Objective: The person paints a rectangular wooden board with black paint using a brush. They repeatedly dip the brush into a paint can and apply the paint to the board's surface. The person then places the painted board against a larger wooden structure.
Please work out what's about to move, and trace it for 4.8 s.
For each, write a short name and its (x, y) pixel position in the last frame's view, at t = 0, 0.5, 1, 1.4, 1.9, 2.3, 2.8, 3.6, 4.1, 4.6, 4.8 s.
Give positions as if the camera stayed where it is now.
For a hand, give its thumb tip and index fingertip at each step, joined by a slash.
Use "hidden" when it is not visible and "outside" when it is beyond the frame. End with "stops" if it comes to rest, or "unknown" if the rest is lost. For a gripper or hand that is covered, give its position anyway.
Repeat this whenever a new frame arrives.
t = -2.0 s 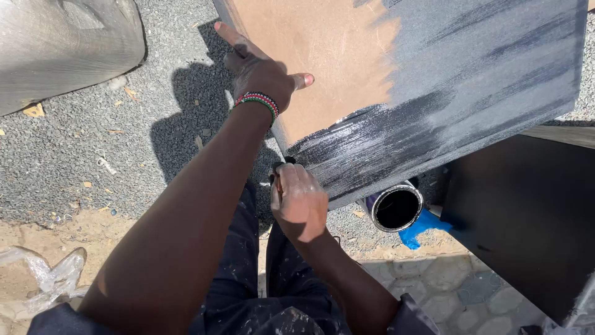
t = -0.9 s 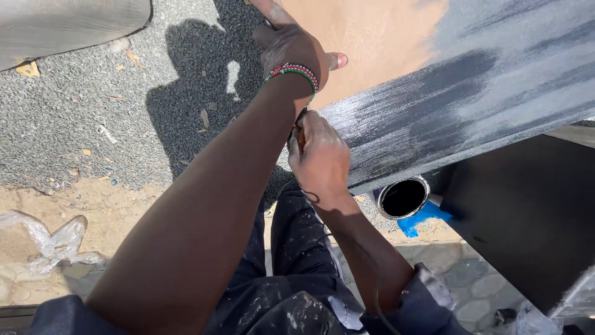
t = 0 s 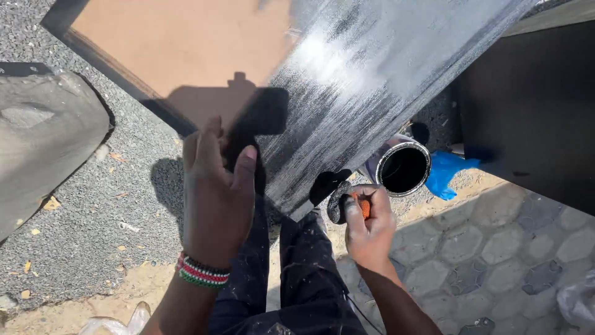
orange sponge brush with black paint-soaked tip: (348, 206) (385, 158) (378, 164) (383, 176) (447, 172) (287, 76) (226, 134) outside outside outside (259, 24)
left hand: (247, 146)/(214, 118) (372, 182)/(369, 175) (369, 176)/(365, 168) (377, 174)/(367, 165) (391, 160)/(393, 152) (156, 65)/(95, 42) (224, 16)/outside (220, 20)/outside (205, 18)/outside (200, 10)/outside (197, 11)/outside
right hand: (355, 203)/(354, 198) (387, 165)/(384, 160) (394, 162)/(391, 160) (386, 170)/(382, 172) (453, 162)/(439, 153) (283, 72)/(285, 70) (233, 141)/(228, 137) outside outside outside/(285, 1) (264, 27)/(271, 27)

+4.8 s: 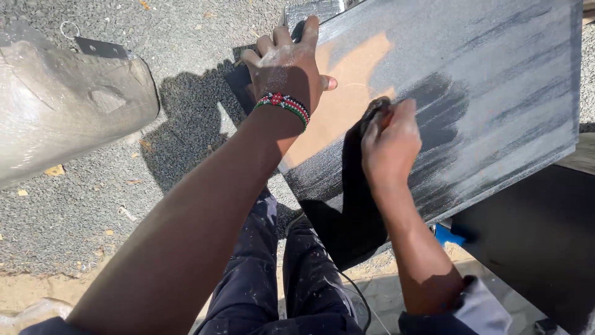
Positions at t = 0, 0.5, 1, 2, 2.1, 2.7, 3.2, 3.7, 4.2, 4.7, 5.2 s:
orange sponge brush with black paint-soaked tip: (381, 114) (409, 89) (424, 241) (385, 223) (384, 227) (430, 247) (400, 161) (288, 151) (240, 180) (262, 141) (277, 115)
left hand: (332, 84)/(313, 23) (331, 82)/(306, 24) (449, 211)/(446, 201) (390, 234)/(384, 222) (390, 233)/(384, 221) (421, 245)/(417, 234) (330, 69)/(323, 54) (325, 41)/(290, 49) (325, 47)/(287, 48) (321, 45)/(288, 53) (318, 49)/(277, 40)
right hand: (384, 116)/(392, 121) (408, 95)/(418, 94) (428, 238)/(423, 236) (393, 223)/(390, 219) (392, 224)/(389, 221) (428, 248)/(429, 249) (400, 151)/(398, 145) (293, 165)/(295, 153) (245, 179)/(243, 179) (267, 150)/(266, 147) (281, 128)/(287, 118)

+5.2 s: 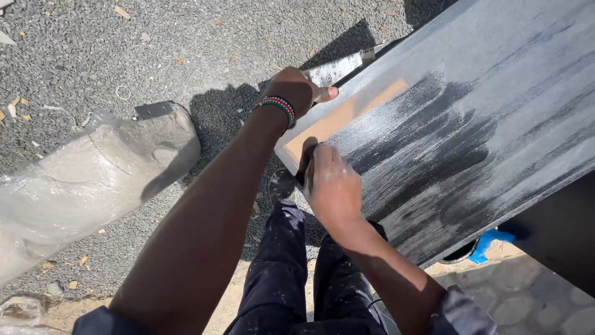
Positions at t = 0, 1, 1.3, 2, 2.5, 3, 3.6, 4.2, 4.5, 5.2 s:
orange sponge brush with black paint-soaked tip: (310, 158) (288, 139) (300, 163) (479, 42) (294, 133) (378, 185) (500, 265) (459, 259) (436, 233) (423, 234)
left hand: (339, 93)/(302, 94) (340, 89)/(313, 98) (337, 82)/(307, 95) (273, 104)/(279, 128) (228, 80)/(284, 113) (313, 203)/(298, 181) (460, 224)/(462, 211) (453, 246)/(449, 236) (439, 246)/(430, 240) (423, 242)/(414, 234)
right hand: (314, 169)/(319, 161) (296, 151)/(295, 134) (292, 178)/(290, 172) (480, 46)/(485, 44) (299, 150)/(306, 140) (376, 194)/(387, 189) (501, 262)/(498, 263) (463, 258)/(459, 254) (437, 236)/(438, 229) (426, 228)/(423, 228)

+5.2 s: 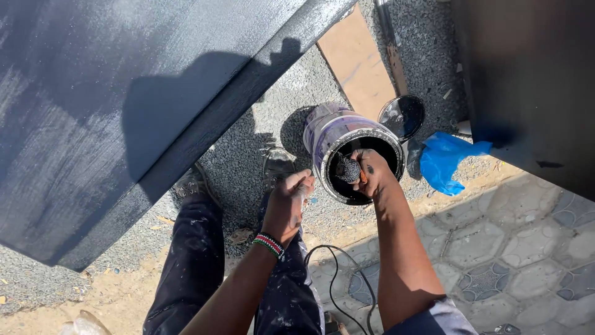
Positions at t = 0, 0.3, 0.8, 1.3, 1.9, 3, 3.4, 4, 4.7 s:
orange sponge brush with black paint-soaked tip: (351, 170) (349, 178) (378, 171) (321, 17) (208, 97) (2, 305) (163, 109) outside outside
left hand: (311, 179)/(310, 171) (320, 183)/(317, 173) (317, 188)/(319, 173) (152, 201)/(142, 238) outside outside outside outside outside
right hand: (352, 160)/(351, 163) (346, 167)/(350, 171) (365, 169)/(372, 172) (323, 2)/outside (229, 118)/(216, 111) (5, 301)/(13, 302) (177, 118)/(171, 109) outside outside/(3, 276)

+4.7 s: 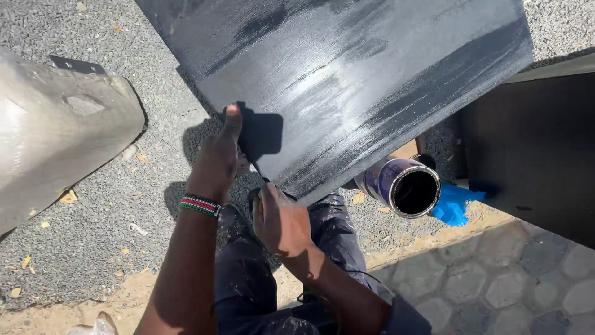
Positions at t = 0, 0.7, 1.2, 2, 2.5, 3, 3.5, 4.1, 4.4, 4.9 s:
orange sponge brush with black paint-soaked tip: (258, 199) (400, 191) (385, 194) (402, 197) (480, 145) (431, 58) (482, 41) (304, 144) (287, 146) (469, 25)
left hand: (229, 106)/(244, 165) (407, 198)/(394, 198) (398, 185)/(384, 188) (389, 193)/(379, 184) (429, 150)/(430, 154) (294, 89)/(300, 94) (363, 78)/(374, 62) (202, 73)/(210, 100) (271, 59)/(236, 70) (375, 27)/(334, 27)
right hand: (258, 201)/(261, 204) (400, 192)/(401, 189) (390, 191)/(391, 193) (399, 196)/(407, 199) (481, 142)/(471, 132) (435, 64)/(448, 68) (491, 40)/(494, 43) (304, 159)/(307, 152) (289, 162)/(284, 158) (483, 23)/(482, 25)

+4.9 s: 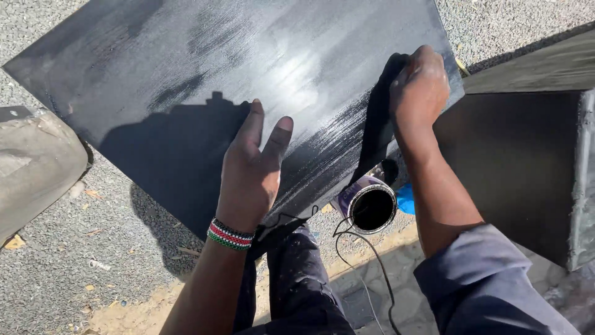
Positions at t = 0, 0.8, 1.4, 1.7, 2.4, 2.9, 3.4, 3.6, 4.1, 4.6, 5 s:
orange sponge brush with black paint-soaked tip: (403, 71) (238, 196) (334, 242) (362, 213) (351, 204) (352, 217) (355, 202) (355, 203) (356, 217) (360, 218) (362, 219)
left hand: (287, 121)/(256, 101) (129, 165)/(158, 179) (308, 236)/(300, 215) (370, 237)/(365, 234) (347, 225)/(342, 225) (336, 225)/(340, 208) (362, 215)/(348, 204) (362, 215)/(345, 204) (351, 205)/(343, 205) stops
right hand: (415, 68)/(414, 71) (234, 210)/(244, 201) (341, 243)/(337, 236) (364, 211)/(366, 210) (360, 202)/(356, 198) (353, 222)/(351, 215) (357, 203)/(359, 198) (358, 201)/(357, 197) (357, 211)/(353, 208) (356, 213)/(358, 216) (356, 210)/(360, 217)

